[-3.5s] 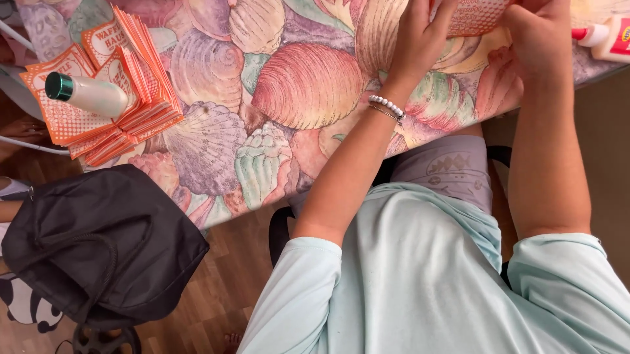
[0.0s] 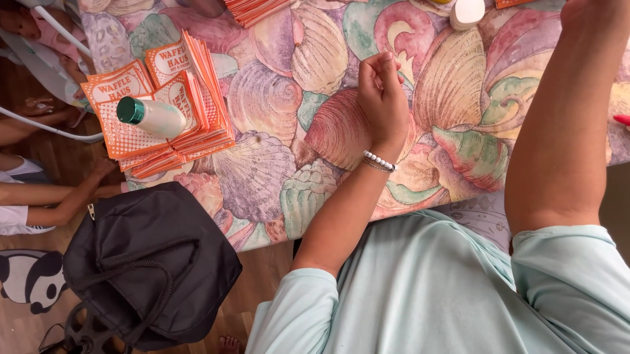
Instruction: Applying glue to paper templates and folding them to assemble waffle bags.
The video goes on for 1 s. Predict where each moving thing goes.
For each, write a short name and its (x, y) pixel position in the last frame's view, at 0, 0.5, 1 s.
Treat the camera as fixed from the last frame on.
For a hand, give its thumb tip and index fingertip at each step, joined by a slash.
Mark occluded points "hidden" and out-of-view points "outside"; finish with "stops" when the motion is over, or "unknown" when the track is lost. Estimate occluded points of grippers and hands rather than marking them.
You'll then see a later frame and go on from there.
left hand: (386, 57)/(395, 61) (389, 55)/(395, 58) (469, 57)/(486, 23)

